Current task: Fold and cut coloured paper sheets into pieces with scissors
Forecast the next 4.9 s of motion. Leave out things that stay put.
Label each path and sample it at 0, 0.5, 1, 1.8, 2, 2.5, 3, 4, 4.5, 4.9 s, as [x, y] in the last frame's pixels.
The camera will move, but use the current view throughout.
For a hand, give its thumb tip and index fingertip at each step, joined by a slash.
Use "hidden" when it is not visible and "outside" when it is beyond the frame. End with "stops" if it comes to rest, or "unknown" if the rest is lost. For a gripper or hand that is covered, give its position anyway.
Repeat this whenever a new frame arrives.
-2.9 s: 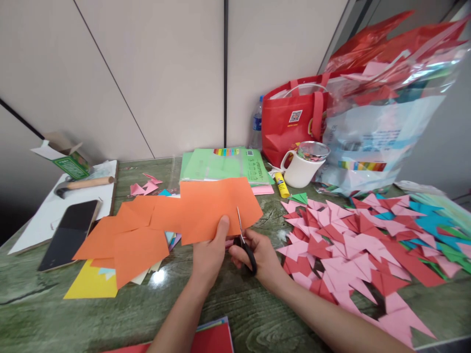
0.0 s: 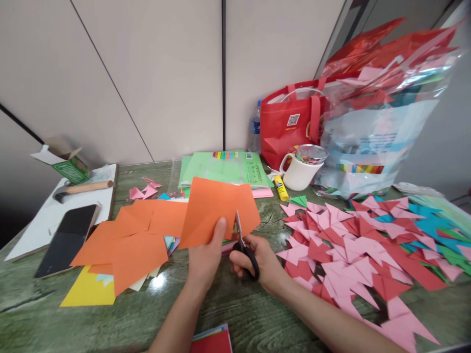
black-handled scissors: [243, 245] [266, 229] [268, 240] [267, 230] [267, 229] [242, 245] [235, 254] stops
orange paper sheet: [219, 212] [227, 233] [236, 259] [223, 236] [226, 223] [200, 204] [209, 209] [213, 212] stops
right hand: [228, 254]/[230, 253] [252, 226]/[250, 224] [258, 223]/[247, 234] [251, 222]/[252, 222] [252, 223]/[257, 219] [230, 251]/[227, 242] [225, 272]/[221, 257] [226, 267]/[222, 252] [224, 278]/[222, 254] [223, 272]/[223, 254]

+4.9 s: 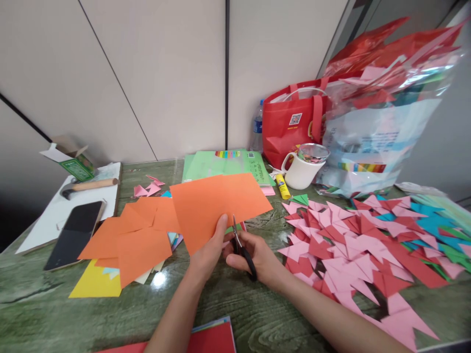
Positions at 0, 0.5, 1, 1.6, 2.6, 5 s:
left hand: [228, 215]/[228, 208] [223, 215]/[218, 212] [222, 215]/[218, 211] [223, 215]/[216, 211] [222, 216]/[216, 209] [233, 222]/[236, 227]
right hand: [226, 265]/[225, 248] [227, 259]/[226, 245] [226, 258]/[228, 246] [227, 257]/[228, 249] [226, 256]/[230, 252] [230, 248]/[235, 247]

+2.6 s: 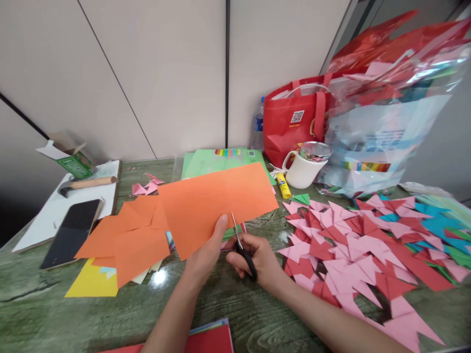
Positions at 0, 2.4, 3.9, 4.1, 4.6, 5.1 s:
black-handled scissors: [239, 245] [246, 242] [246, 241] [246, 240] [246, 240] [252, 260]
orange paper sheet: [218, 206] [225, 210] hidden [231, 207] [210, 212] [208, 208]
left hand: [221, 215]/[214, 208] [232, 221]/[235, 226] unknown
right hand: [225, 256]/[228, 253] [228, 248]/[234, 248] [227, 250]/[235, 247] [228, 248]/[238, 248] [229, 245]/[236, 246] [235, 255]/[237, 241]

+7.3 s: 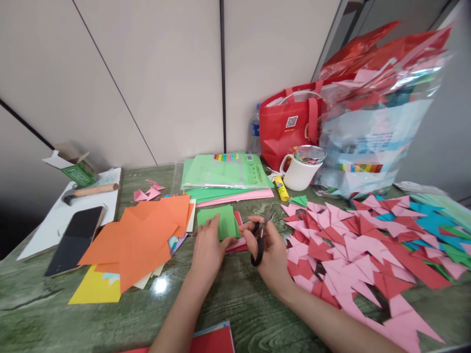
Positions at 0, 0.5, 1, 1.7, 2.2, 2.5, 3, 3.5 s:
black-handled scissors: [261, 236] [262, 232] [269, 229] [273, 229] [275, 229] [261, 231] [233, 258] [236, 252]
green paper sheet: [219, 222] [222, 216] [238, 214] [230, 201] [221, 204] [200, 200] [201, 200] [209, 204]
left hand: [231, 237]/[222, 215] [197, 214]/[202, 217] [224, 216]/[232, 204] [193, 208]/[202, 199] [219, 214]/[211, 202] [204, 211]/[199, 210] [208, 210]/[205, 204] [221, 214]/[217, 206]
right hand: [246, 232]/[250, 222] [245, 230]/[257, 216] [250, 225]/[255, 218] [259, 218]/[263, 221] [259, 219]/[265, 219] [248, 225]/[246, 219] [221, 278]/[218, 261] [225, 273]/[223, 255]

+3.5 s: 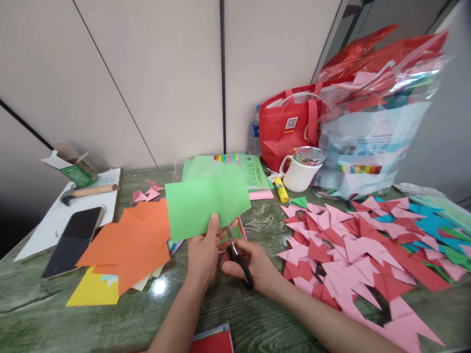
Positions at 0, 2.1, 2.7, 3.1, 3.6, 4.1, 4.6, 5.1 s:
green paper sheet: [208, 205] [216, 209] [216, 209] [219, 211] stops
left hand: [220, 215]/[216, 208] [224, 219]/[222, 216] [224, 218]/[221, 214] [224, 221]/[223, 218] [225, 223]/[220, 215] [225, 222]/[224, 220] stops
right hand: [224, 275]/[222, 257] [225, 265]/[228, 254] [224, 259]/[229, 256] [224, 260]/[228, 250] [225, 261]/[230, 247] [224, 258]/[231, 248] stops

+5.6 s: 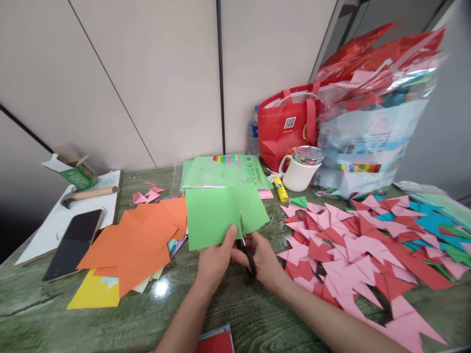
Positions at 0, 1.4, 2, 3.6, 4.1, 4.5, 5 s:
black-handled scissors: [245, 246] [245, 245] [245, 245] [267, 226] [269, 232] [265, 232] [243, 244]
green paper sheet: [227, 215] [227, 214] [227, 215] [236, 257] [237, 242] [226, 219] [207, 206]
left hand: [231, 227]/[227, 220] [231, 228]/[232, 233] [231, 227]/[230, 226] [228, 241]/[226, 239] unknown
right hand: [226, 253]/[234, 238] [226, 250]/[233, 238] [228, 248]/[231, 242] [251, 224]/[251, 216] [252, 223]/[247, 220] [253, 223]/[258, 221] [230, 249]/[228, 242]

